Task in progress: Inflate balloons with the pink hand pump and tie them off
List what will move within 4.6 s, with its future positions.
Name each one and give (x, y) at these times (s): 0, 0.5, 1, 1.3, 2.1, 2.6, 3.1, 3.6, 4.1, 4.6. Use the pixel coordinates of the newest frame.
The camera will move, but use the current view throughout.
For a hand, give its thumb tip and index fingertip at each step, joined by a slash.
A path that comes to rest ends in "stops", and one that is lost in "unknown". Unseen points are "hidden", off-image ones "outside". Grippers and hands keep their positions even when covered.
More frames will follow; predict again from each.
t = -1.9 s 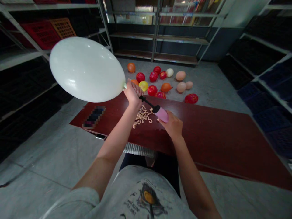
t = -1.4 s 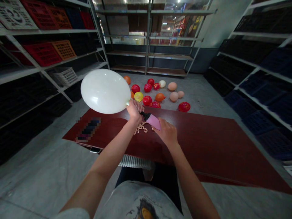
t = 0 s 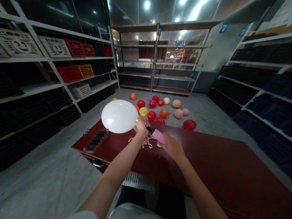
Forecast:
white balloon: (120, 116) (112, 105) (110, 117) (116, 119) (102, 105) (115, 110) (115, 115) (103, 103) (118, 110) (111, 110)
pink hand pump: (157, 135) (167, 138) (165, 137) (159, 139) (165, 139) (158, 138) (161, 139) (164, 140) (157, 140) (157, 141)
left hand: (142, 116)/(141, 122) (135, 111)/(135, 116) (135, 117)/(136, 124) (142, 121)/(145, 130) (130, 109)/(131, 118) (141, 115)/(143, 125) (136, 115)/(137, 123) (130, 110)/(132, 119) (143, 119)/(144, 129) (136, 119)/(138, 128)
right hand: (160, 141)/(163, 135) (172, 144)/(176, 138) (167, 143)/(173, 139) (162, 145)/(166, 142) (169, 146)/(175, 143) (160, 144)/(166, 141) (164, 145)/(169, 140) (167, 148)/(171, 144) (160, 147)/(163, 141) (160, 147)/(162, 141)

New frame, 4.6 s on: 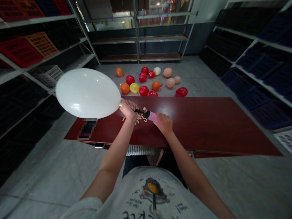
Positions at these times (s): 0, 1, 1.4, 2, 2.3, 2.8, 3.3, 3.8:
white balloon: (88, 93) (106, 96) (83, 106) (63, 102) (66, 88) (77, 81) (74, 92) (82, 90)
pink hand pump: (151, 116) (154, 115) (151, 117) (151, 113) (146, 111) (150, 112) (157, 114) (150, 112)
left hand: (124, 97)/(128, 107) (136, 100)/(140, 110) (122, 100)/(127, 110) (102, 90)/(109, 101) (118, 90)/(124, 100) (124, 93)/(127, 102) (110, 92)/(115, 101) (125, 92)/(132, 103)
right hand: (155, 120)/(156, 114) (156, 119)/(159, 113) (155, 119)/(156, 114) (155, 118)/(157, 111) (148, 116)/(152, 110) (152, 117)/(156, 112) (161, 119)/(164, 112) (151, 117)/(156, 111)

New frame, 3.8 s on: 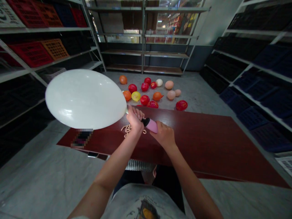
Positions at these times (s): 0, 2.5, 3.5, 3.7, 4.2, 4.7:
white balloon: (86, 99) hidden (169, 98) (167, 97) (172, 94) (167, 89)
pink hand pump: (150, 125) (163, 141) stops
beige balloon clip: hidden (155, 129) (152, 122) (150, 121) (152, 110) (158, 102)
left hand: (128, 103)/(133, 115) (157, 126)/(155, 123) (154, 119)/(153, 116) (151, 117)/(149, 115) (150, 112)/(151, 107) (158, 101)/(157, 102)

